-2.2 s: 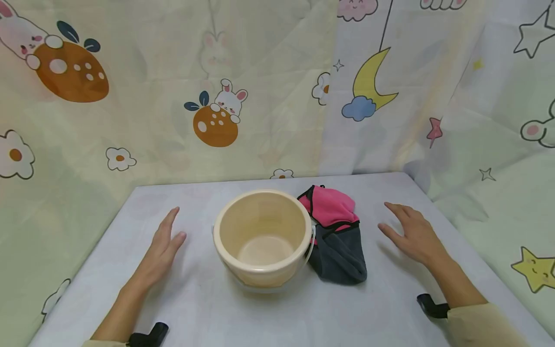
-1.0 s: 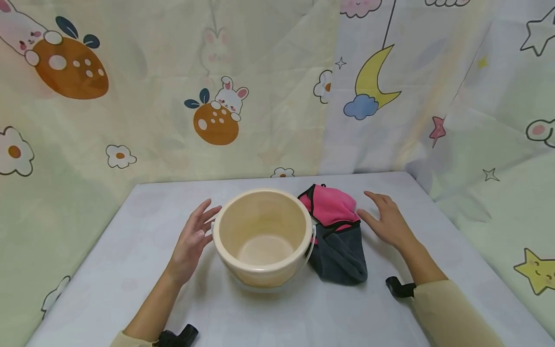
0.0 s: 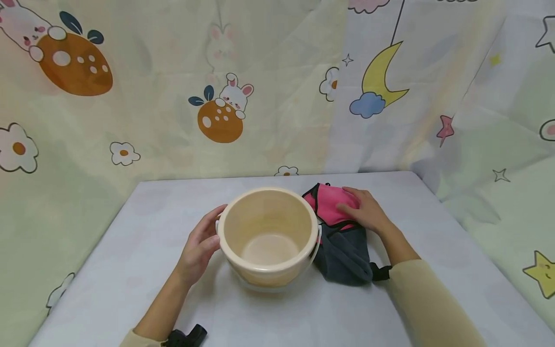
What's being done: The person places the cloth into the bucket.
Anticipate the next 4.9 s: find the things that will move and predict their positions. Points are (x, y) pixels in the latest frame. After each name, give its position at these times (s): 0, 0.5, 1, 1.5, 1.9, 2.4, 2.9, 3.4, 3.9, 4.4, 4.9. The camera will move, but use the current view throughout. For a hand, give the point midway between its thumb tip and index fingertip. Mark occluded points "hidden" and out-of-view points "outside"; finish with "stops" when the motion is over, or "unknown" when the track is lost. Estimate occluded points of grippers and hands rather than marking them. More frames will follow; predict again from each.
pink cloth with black trim: (332, 204) (331, 203) (338, 194) (345, 193) (352, 191) (351, 189) (347, 187) (337, 183) (317, 189) (293, 202) (275, 215)
right hand: (343, 197) (339, 202) (352, 193) (361, 191) (366, 188) (366, 186) (363, 183) (354, 180) (336, 183) (309, 196) (292, 205)

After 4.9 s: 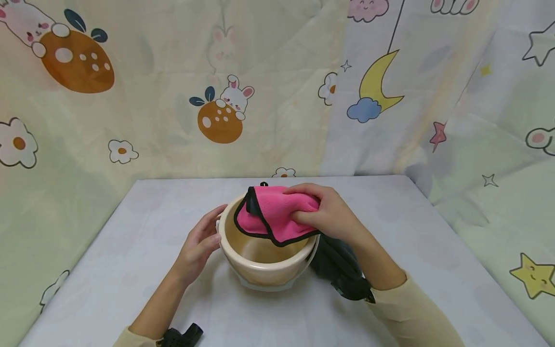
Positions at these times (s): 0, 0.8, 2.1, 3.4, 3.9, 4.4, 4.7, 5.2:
pink cloth with black trim: (274, 214) (261, 220) (257, 234) (266, 245) stops
right hand: (290, 205) (271, 211) (256, 229) (254, 223) (250, 209) (255, 201) (263, 201) (279, 195)

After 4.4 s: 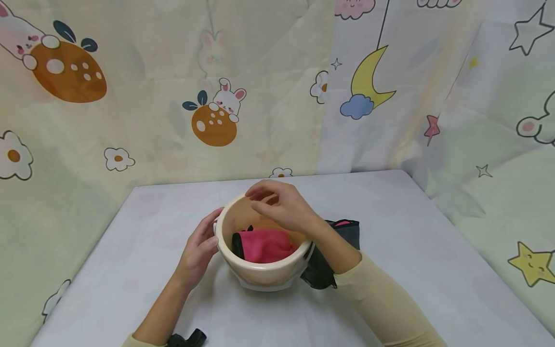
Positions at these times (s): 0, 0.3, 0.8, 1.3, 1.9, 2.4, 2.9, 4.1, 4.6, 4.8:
right hand: (251, 202) (258, 201) (274, 195) (287, 195) (303, 194) (312, 198) (320, 197) (322, 212) (320, 229) (319, 234)

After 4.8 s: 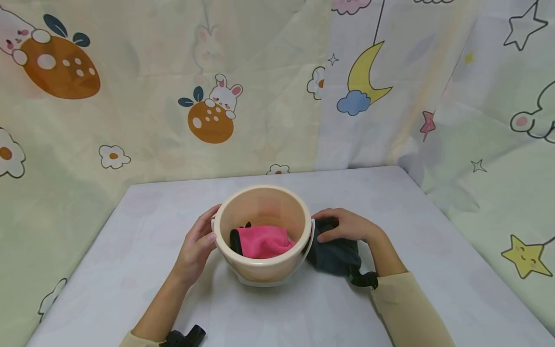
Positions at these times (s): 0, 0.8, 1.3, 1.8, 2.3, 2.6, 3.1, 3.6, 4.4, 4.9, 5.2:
dark gray cloth: (334, 247) (334, 250) (332, 249) (332, 247) (335, 244) (337, 239) (343, 232) (344, 225) (343, 202) (335, 191) (325, 186)
right hand: (316, 230) (311, 242) (311, 244) (314, 239) (323, 231) (329, 225) (335, 214) (338, 208) (339, 183) (328, 171) (320, 165)

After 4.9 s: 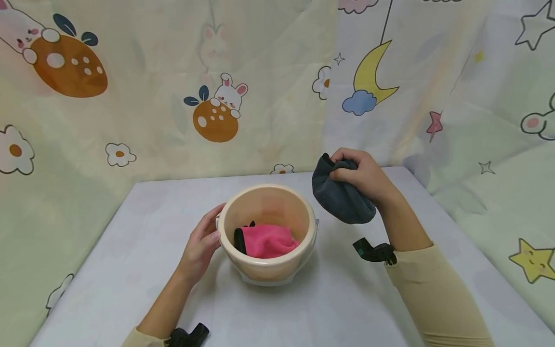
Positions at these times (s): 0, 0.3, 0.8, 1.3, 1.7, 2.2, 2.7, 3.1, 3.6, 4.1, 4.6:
dark gray cloth: (341, 192) (332, 187) (308, 191) (283, 207) (272, 215) (268, 224) (265, 234) stops
right hand: (333, 171) (324, 165) (299, 167) (272, 186) (260, 198) (255, 209) (253, 224) (253, 229) (253, 233) (251, 231) (250, 208)

